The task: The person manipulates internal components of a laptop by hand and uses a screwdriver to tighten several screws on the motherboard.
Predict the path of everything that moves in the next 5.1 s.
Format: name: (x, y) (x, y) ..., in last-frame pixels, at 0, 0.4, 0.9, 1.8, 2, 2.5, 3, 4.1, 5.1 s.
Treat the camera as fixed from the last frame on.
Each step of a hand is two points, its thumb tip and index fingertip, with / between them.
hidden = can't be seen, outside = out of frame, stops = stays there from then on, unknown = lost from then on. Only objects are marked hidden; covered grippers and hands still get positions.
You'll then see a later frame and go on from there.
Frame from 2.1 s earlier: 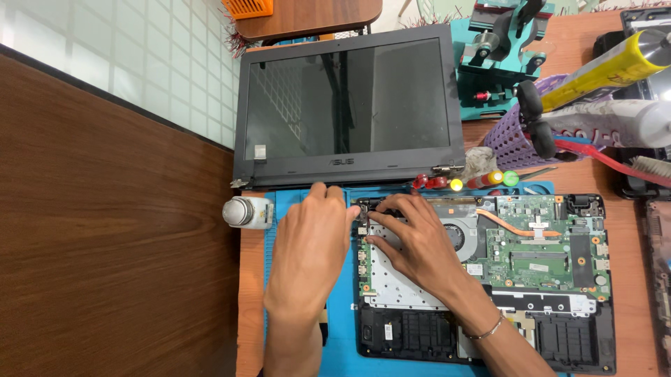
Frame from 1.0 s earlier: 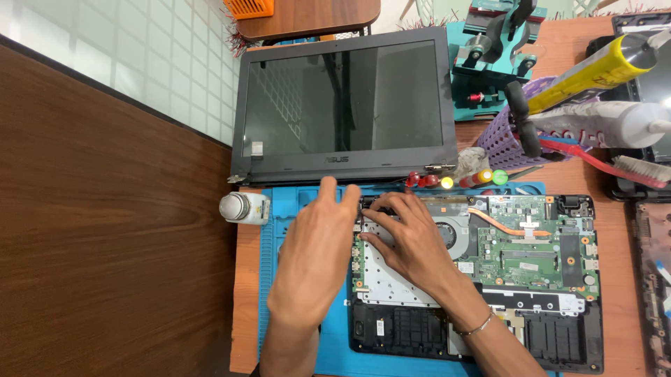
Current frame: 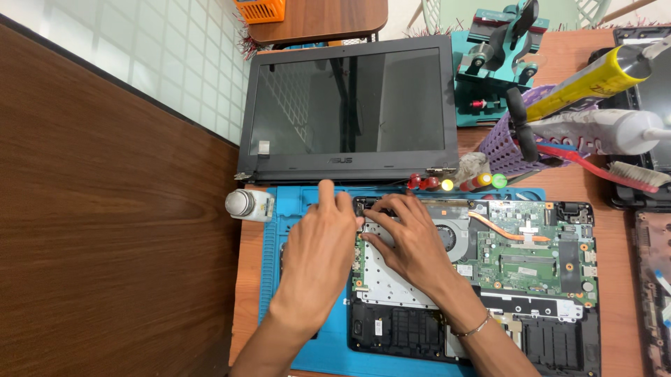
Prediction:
left hand: (355, 223)/(334, 218) (352, 220)/(334, 219) (346, 220)/(332, 217) (347, 233)/(352, 213) (353, 220)/(338, 213) (350, 216)/(331, 214) (356, 220)/(340, 217) (340, 226)/(339, 212) (349, 230)/(351, 216)

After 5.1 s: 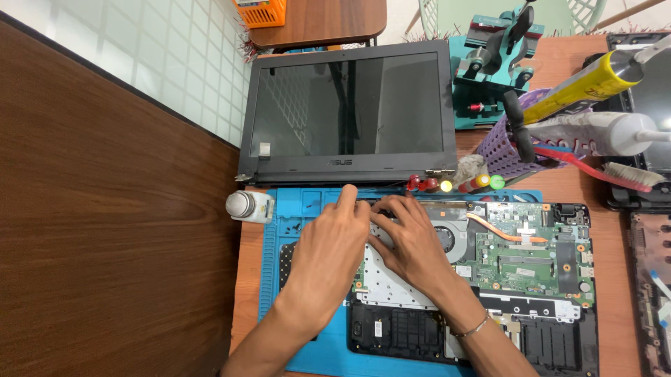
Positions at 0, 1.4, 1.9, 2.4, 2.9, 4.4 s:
left hand: (349, 230)/(350, 217) (343, 232)/(343, 216) stops

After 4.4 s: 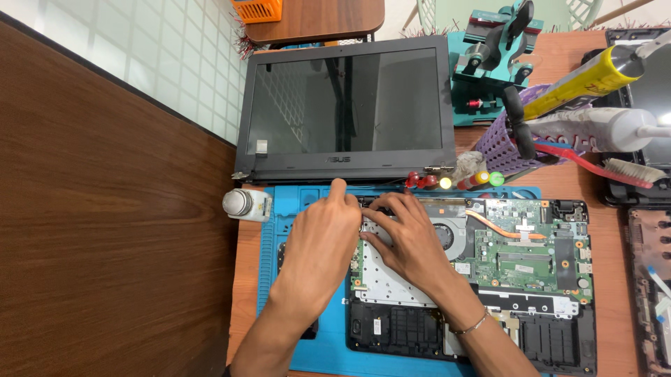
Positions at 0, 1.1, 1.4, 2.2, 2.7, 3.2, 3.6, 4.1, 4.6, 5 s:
yellow-green screwdriver: hidden hidden hidden (325, 216) (331, 216) (342, 220) (344, 220) (340, 219) (336, 217) (328, 212)
left hand: (341, 222)/(338, 217) (333, 216)/(329, 213) (333, 210)/(322, 216) (321, 202)/(307, 211) (327, 209)/(310, 215) (340, 211)/(324, 216) (344, 210)/(326, 217) (338, 210)/(319, 217) (333, 210)/(313, 218) (324, 207)/(307, 211)
right hand: (365, 237)/(364, 212) (363, 238)/(363, 212) (363, 239)/(362, 213) (364, 238)/(360, 217) (358, 241)/(358, 216) (361, 239)/(364, 222) (364, 241)/(364, 222) (366, 242)/(364, 231) (369, 229)/(370, 220) (371, 224)/(371, 217)

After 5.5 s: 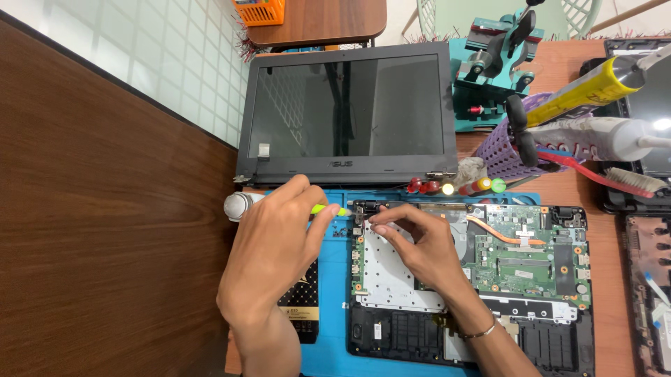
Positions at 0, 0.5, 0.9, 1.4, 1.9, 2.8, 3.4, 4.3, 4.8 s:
yellow-green screwdriver: (338, 212) (346, 220) (345, 223) (338, 212) (341, 201) (350, 202) hidden hidden hidden
left hand: (335, 209)/(320, 210) (341, 214)/(327, 217) (340, 217)/(324, 221) (337, 209)/(321, 209) (340, 195)/(322, 200) (340, 201)/(341, 196) (346, 202)/(327, 207) (355, 205)/(335, 204) (331, 217)/(334, 204)
right hand: (377, 227)/(374, 222) (373, 232)/(373, 220) (372, 233)/(368, 222) (370, 234)/(373, 207) (372, 235)/(370, 221) stops

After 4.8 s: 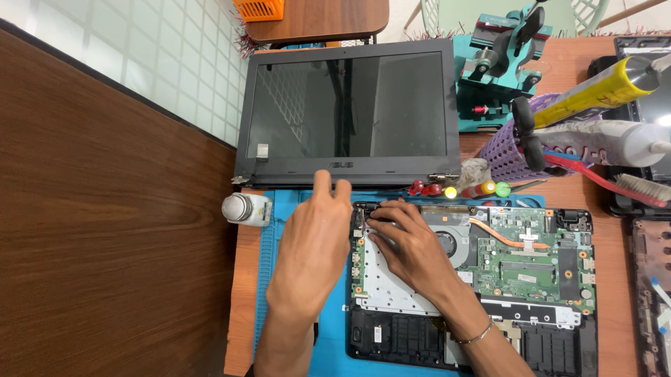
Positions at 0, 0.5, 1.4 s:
left hand: (331, 219)/(333, 205) (354, 209)/(336, 207) (339, 213)/(343, 200)

